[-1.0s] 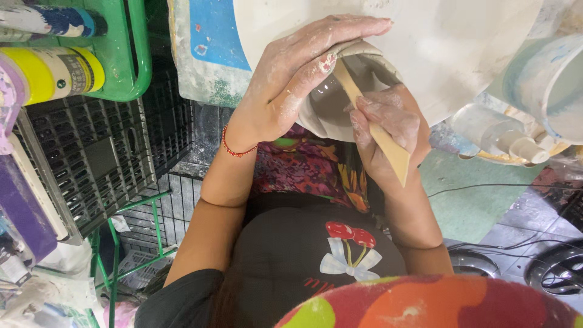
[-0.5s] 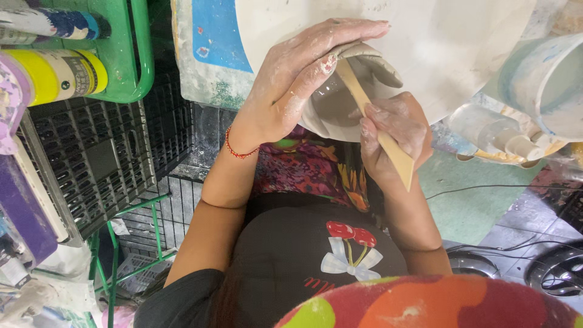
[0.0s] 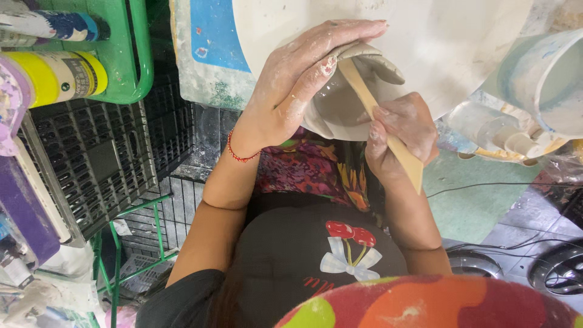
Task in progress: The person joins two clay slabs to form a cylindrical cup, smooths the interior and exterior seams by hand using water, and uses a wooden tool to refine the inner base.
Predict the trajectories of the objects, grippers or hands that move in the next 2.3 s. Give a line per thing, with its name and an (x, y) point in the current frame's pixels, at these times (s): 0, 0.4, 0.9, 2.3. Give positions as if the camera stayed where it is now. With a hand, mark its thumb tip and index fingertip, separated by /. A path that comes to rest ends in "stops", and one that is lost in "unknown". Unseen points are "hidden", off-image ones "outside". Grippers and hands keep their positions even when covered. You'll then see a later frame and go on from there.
wooden clay modeling tool: (380, 124) (385, 120) (387, 120) (404, 119)
left hand: (326, 67)/(367, 36) (338, 67)/(370, 31) (321, 37)/(373, 14) (336, 34)/(386, 2)
right hand: (369, 116)/(371, 114) (374, 112)/(375, 108) (378, 114)/(377, 109) (409, 119)/(411, 114)

